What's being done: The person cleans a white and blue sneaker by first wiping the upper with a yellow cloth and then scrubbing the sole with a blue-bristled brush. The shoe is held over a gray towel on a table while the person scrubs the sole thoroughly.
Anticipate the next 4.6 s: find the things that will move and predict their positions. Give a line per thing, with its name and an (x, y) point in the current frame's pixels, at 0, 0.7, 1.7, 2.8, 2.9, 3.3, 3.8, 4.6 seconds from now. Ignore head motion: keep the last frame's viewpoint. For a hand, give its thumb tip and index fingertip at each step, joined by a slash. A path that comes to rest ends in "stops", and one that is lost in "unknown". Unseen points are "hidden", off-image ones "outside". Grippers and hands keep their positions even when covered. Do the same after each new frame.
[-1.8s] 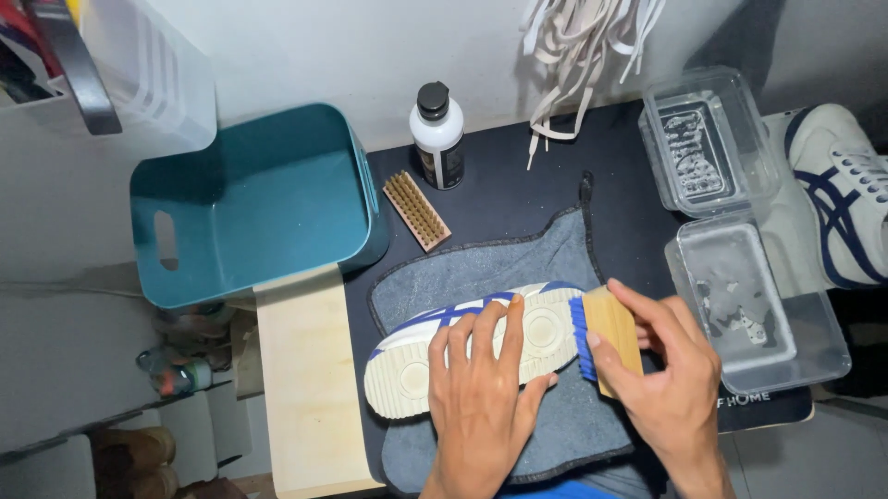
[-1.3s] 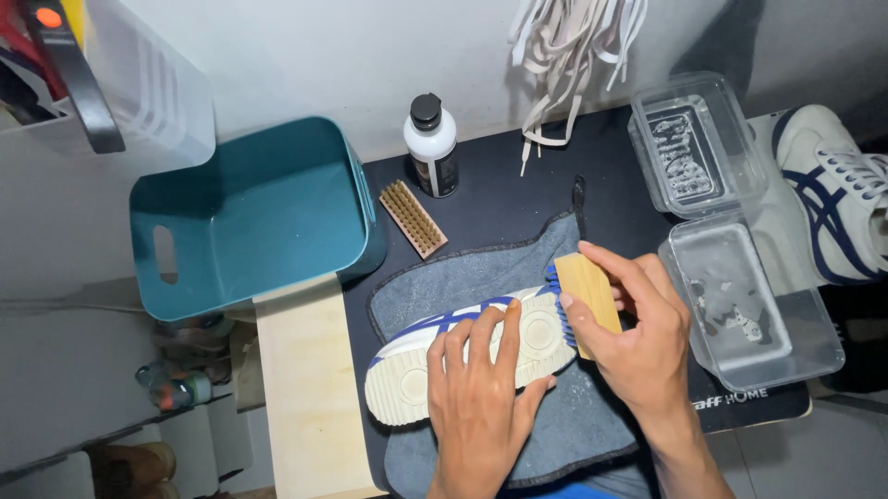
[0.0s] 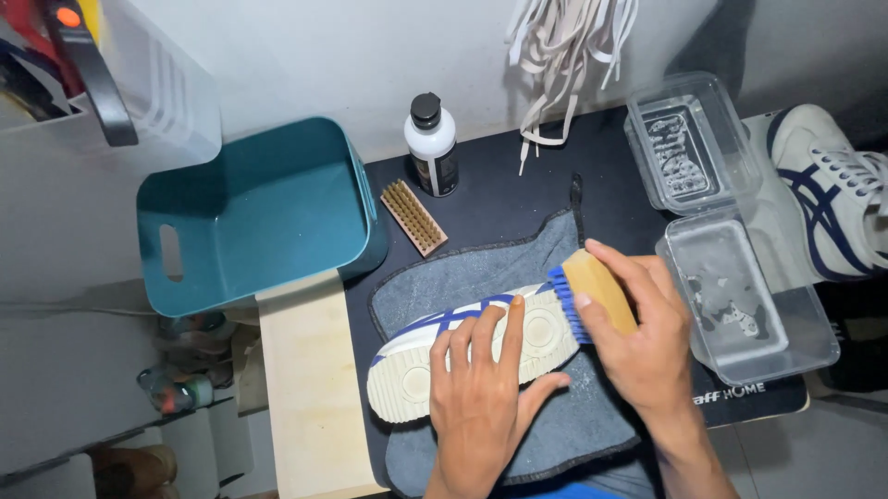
wooden brush with blue bristles: (592, 295) (585, 292) (594, 299) (580, 315) (568, 328) (599, 301) (611, 304) (593, 352)
left hand: (573, 375)/(516, 302) (558, 370)/(529, 301) (564, 363)/(510, 298) (564, 356)/(508, 304) (552, 348)/(510, 305) (566, 361)/(507, 307) (562, 360)/(507, 305) (553, 372)/(508, 307)
right hand: (585, 295)/(593, 246) (564, 285)/(578, 243) (569, 304)/(575, 278) (543, 315)/(559, 300) (530, 327)/(544, 315) (564, 297)/(578, 289) (572, 303)/(593, 295) (556, 383)/(576, 379)

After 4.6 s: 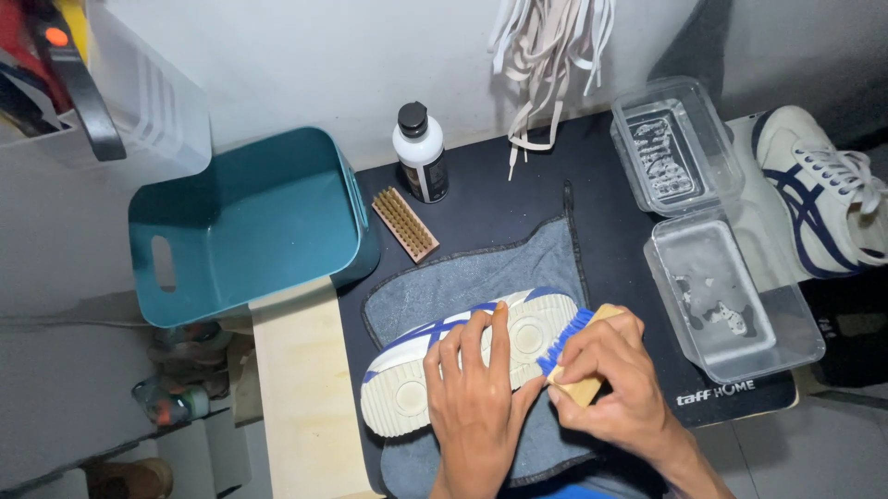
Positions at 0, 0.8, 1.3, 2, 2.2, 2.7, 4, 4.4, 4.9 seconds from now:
wooden brush with blue bristles: (584, 353) (607, 306) (589, 357) (597, 333) (581, 304) (592, 310) (580, 306) (562, 350) (577, 307)
left hand: (546, 374)/(500, 310) (551, 373)/(502, 308) (545, 376)/(502, 310) (551, 375)/(503, 309) (555, 373)/(502, 309) (553, 371)/(503, 310) (553, 373)/(502, 308) (522, 351)/(501, 309) (550, 378)/(501, 310)
right hand: (548, 385)/(568, 381) (573, 327)/(586, 325) (562, 389)/(581, 386) (561, 359)/(588, 364) (547, 304)/(566, 308) (555, 311)/(574, 313) (545, 306)/(562, 311) (530, 365)/(548, 371) (542, 311)/(559, 311)

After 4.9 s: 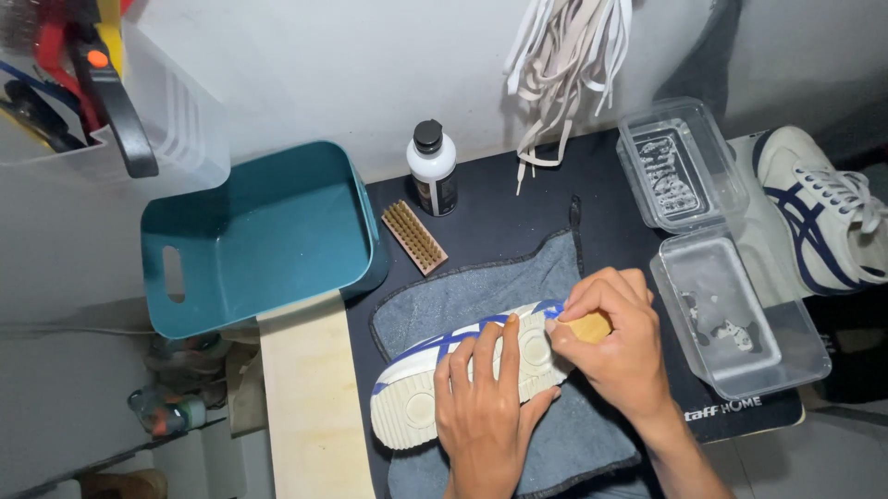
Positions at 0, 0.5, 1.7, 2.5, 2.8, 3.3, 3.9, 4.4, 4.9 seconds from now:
wooden brush with blue bristles: (586, 322) (608, 338) (607, 321) (605, 310) (565, 331) (593, 319) (601, 333) (591, 362) (688, 367)
right hand: (551, 325)/(568, 325) (574, 348)/(598, 352) (574, 323)/(588, 322) (571, 304)/(586, 311) (534, 330)/(550, 333) (553, 313)/(569, 315) (566, 341)/(585, 343) (564, 390)/(585, 390) (763, 353)/(739, 353)

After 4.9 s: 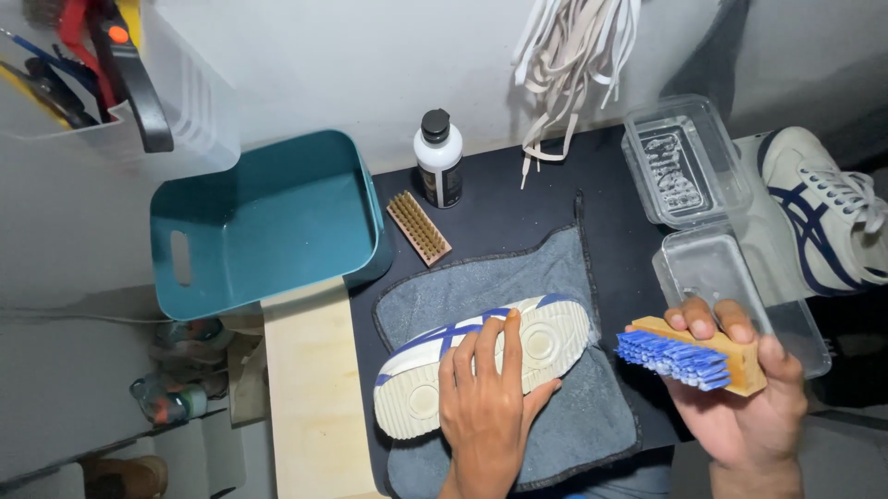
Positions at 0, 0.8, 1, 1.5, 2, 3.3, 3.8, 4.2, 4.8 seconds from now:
white and blue sneaker: (481, 366) (476, 369) (483, 371) (494, 389) (485, 380) stops
wooden brush with blue bristles: (692, 356) (633, 322) (649, 310) (660, 391) (616, 401) (618, 376) (612, 442) (619, 391) (621, 382)
left hand: (560, 380)/(511, 317) (548, 388)/(473, 335) (558, 391)/(491, 334) (567, 426)/(526, 353) (551, 423)/(530, 349) (552, 435)/(535, 348) stops
right hand: (767, 343)/(744, 343) (666, 338)/(652, 289) (676, 332)/(688, 282) (673, 372)/(697, 325) (604, 377)/(613, 350) (613, 349)/(616, 326) (604, 416)/(603, 390) (612, 363)/(613, 342) (613, 353)/(616, 331)

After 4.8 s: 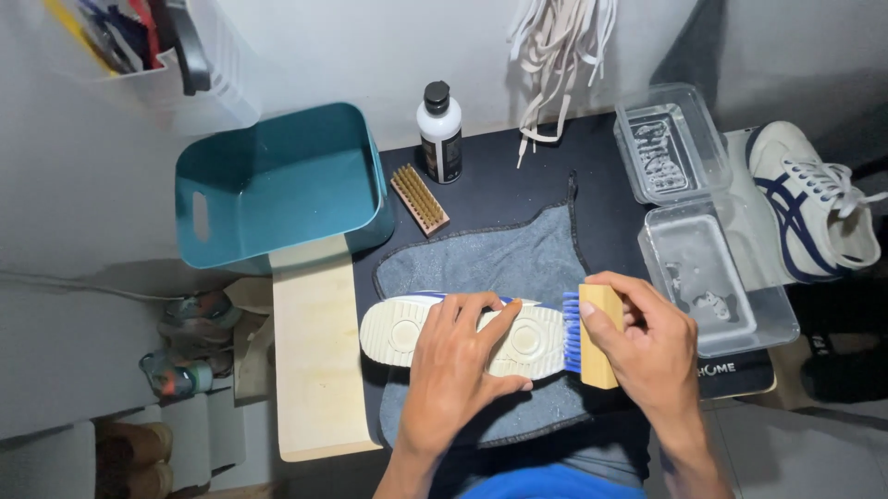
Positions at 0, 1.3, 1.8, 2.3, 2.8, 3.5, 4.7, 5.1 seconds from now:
wooden brush with blue bristles: (594, 335) (584, 344) (586, 338) (556, 329) (565, 356) (562, 367) (588, 356) (577, 332)
left hand: (527, 385)/(515, 307) (529, 377)/(516, 300) (530, 373)/(515, 297) (532, 356)/(515, 293) (535, 365)/(515, 293) (519, 364)/(516, 294) (528, 371)/(515, 295) (530, 369)/(517, 292)
right hand: (587, 308)/(591, 290) (572, 323)/(573, 300) (583, 354)/(584, 309) (525, 344)/(532, 311) (535, 369)/(543, 337) (536, 376)/(532, 362) (558, 368)/(562, 350) (544, 343)/(550, 315)

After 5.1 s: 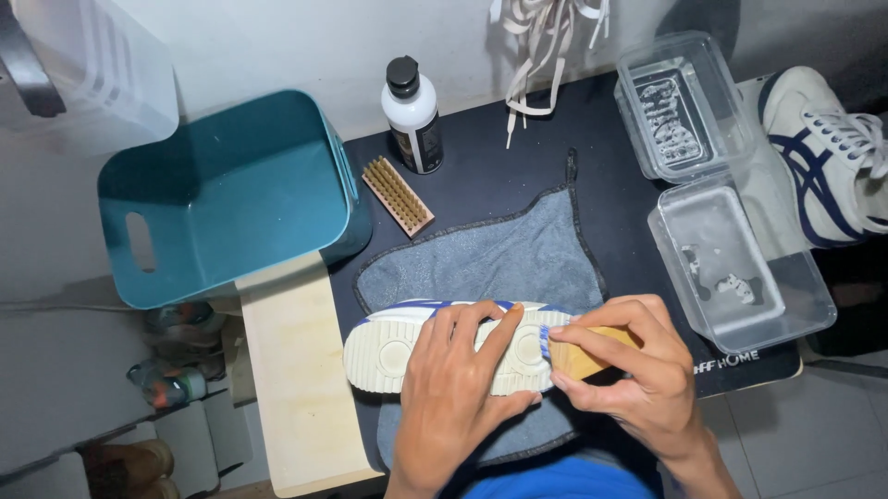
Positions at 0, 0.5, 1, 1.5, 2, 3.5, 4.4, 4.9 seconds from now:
wooden brush with blue bristles: (588, 351) (611, 355) (603, 335) (570, 323) (605, 339) (599, 322) (555, 332) (568, 341)
left hand: (537, 390)/(517, 309) (540, 393)/(515, 311) (540, 394)/(516, 309) (538, 393)/(518, 313) (538, 397)/(517, 312) (547, 396)/(493, 287) (547, 396)/(491, 284) (555, 394)/(508, 301)
right hand: (552, 364)/(557, 333) (591, 354)/(600, 317) (577, 333)/(592, 297) (534, 323)/(550, 284) (573, 341)/(588, 301) (558, 329)/(569, 290) (513, 332)/(522, 305) (546, 382)/(558, 314)

